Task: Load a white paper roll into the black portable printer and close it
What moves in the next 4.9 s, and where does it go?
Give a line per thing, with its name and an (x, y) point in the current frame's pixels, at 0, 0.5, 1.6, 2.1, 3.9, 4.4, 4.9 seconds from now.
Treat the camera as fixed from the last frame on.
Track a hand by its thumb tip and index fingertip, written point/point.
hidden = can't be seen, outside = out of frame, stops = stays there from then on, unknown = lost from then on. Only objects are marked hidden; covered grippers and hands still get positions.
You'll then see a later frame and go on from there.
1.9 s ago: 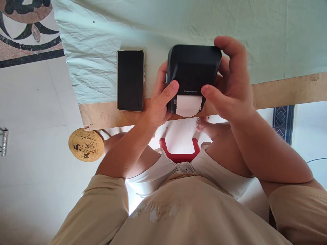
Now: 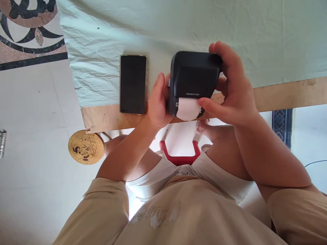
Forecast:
black portable printer: (194, 84) (201, 83) (200, 85) (194, 83) (188, 77) stops
white paper roll with narrow core: (189, 108) (198, 97) (220, 76) (275, 49) (250, 50) stops
white paper roll with wide core: hidden hidden hidden (222, 67) (224, 74) (217, 65) (217, 65)
left hand: (162, 70)/(189, 72) (183, 77)/(194, 75) (189, 79)/(194, 74) (177, 75)/(188, 76) (167, 71)/(192, 70) stops
right hand: (198, 106)/(212, 45) (218, 87)/(233, 58) (220, 86)/(230, 64) (266, 47)/(271, 47) (214, 76)/(219, 59) (212, 81)/(207, 53) (209, 78)/(212, 46)

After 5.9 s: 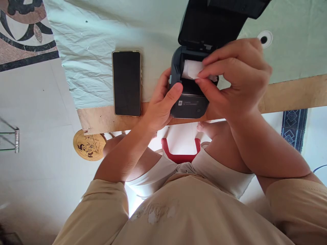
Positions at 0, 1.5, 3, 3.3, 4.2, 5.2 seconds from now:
black portable printer: (193, 83) (196, 84) (192, 81) (192, 80) (187, 80) (192, 76)
white paper roll with wide core: (195, 70) (198, 89) (188, 108) (190, 106) (190, 105) (192, 100)
left hand: (180, 78)/(185, 71) (193, 106)/(183, 63) (177, 81)/(184, 74) (171, 73)/(191, 73) (164, 71)/(195, 67) (166, 67)/(196, 72)

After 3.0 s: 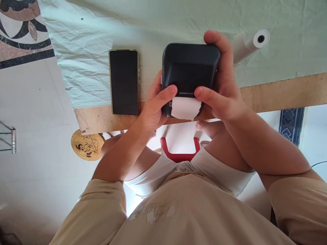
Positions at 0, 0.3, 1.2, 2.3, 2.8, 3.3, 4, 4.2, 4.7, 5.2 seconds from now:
black portable printer: (189, 80) (189, 80) (185, 79) (189, 76) (190, 80) (185, 76) (187, 78) (184, 76) (186, 79) (186, 79)
white paper roll with wide core: (185, 108) (187, 106) (185, 104) (190, 96) (188, 101) (187, 101) (188, 104) (183, 102) (187, 78) (187, 77)
left hand: (174, 80)/(181, 73) (168, 72)/(188, 72) (161, 70)/(192, 66) (163, 66)/(194, 72) (174, 72)/(197, 75) (157, 68)/(188, 65) (159, 70)/(184, 68) (161, 67)/(186, 68) (162, 68)/(189, 67) (166, 68)/(188, 67)

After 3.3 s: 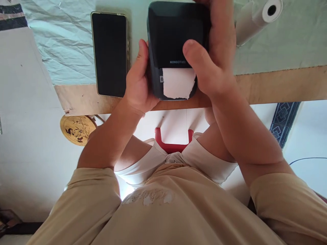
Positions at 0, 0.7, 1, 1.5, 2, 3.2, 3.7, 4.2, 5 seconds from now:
black portable printer: (178, 50) (179, 53) (176, 50) (178, 55) (179, 56) (176, 57) (176, 58) (176, 58) (178, 60)
white paper roll with wide core: (178, 83) (179, 86) (174, 84) (178, 52) (178, 54) (230, 35) (215, 33) (221, 24) (221, 24)
left hand: (144, 37)/(181, 35) (147, 40)/(177, 41) (150, 37)/(179, 39) (151, 37)/(182, 37) (156, 39)/(182, 41) (151, 40)/(176, 41) (151, 38)/(181, 38) (151, 42)/(174, 45) (157, 42)/(178, 45)
right hand: (190, 40)/outside (197, 54)/(181, 2) (187, 66)/outside unknown

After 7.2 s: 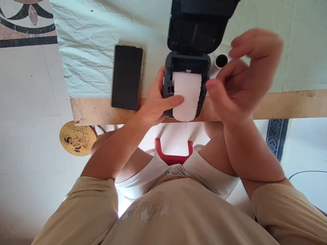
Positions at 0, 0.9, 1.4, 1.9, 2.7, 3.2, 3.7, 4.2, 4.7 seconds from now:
black portable printer: (186, 85) (188, 83) (188, 84) (186, 86) (186, 85) (185, 83) (187, 83) (187, 86) (192, 89)
white paper roll with narrow core: (187, 88) (185, 106) (186, 109) (182, 112) (184, 110) (183, 108) (182, 108) (188, 85) (198, 91)
left hand: (186, 97)/(177, 67) (186, 102)/(175, 67) (187, 103)/(176, 65) (166, 85)/(178, 63) (158, 68)/(179, 53) (158, 68)/(179, 64) (158, 66)/(178, 70) (170, 74)/(182, 58) (180, 80)/(187, 66)

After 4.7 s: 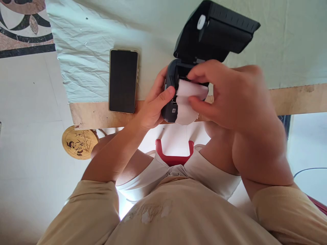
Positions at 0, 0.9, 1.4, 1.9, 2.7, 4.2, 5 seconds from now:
black portable printer: (186, 90) (184, 87) (182, 86) (180, 85) (182, 87) (179, 85) (184, 83)
white paper roll with narrow core: (193, 92) (253, 51) (247, 55) stops
white paper roll with wide core: (213, 63) (213, 63) (213, 63) (216, 56) (189, 77) (182, 87) (182, 100)
left hand: (174, 82)/(180, 68) (167, 75)/(181, 71) (163, 76)/(175, 72) (159, 76)/(172, 73) (174, 84)/(175, 67) (179, 99)/(170, 67) (181, 100)/(167, 67)
right hand: (192, 100)/(189, 84) (230, 60)/(245, 49) (225, 72)/(234, 40) (205, 75)/(221, 38) (191, 87)/(192, 72) (186, 99)/(200, 58) (197, 93)/(206, 52)

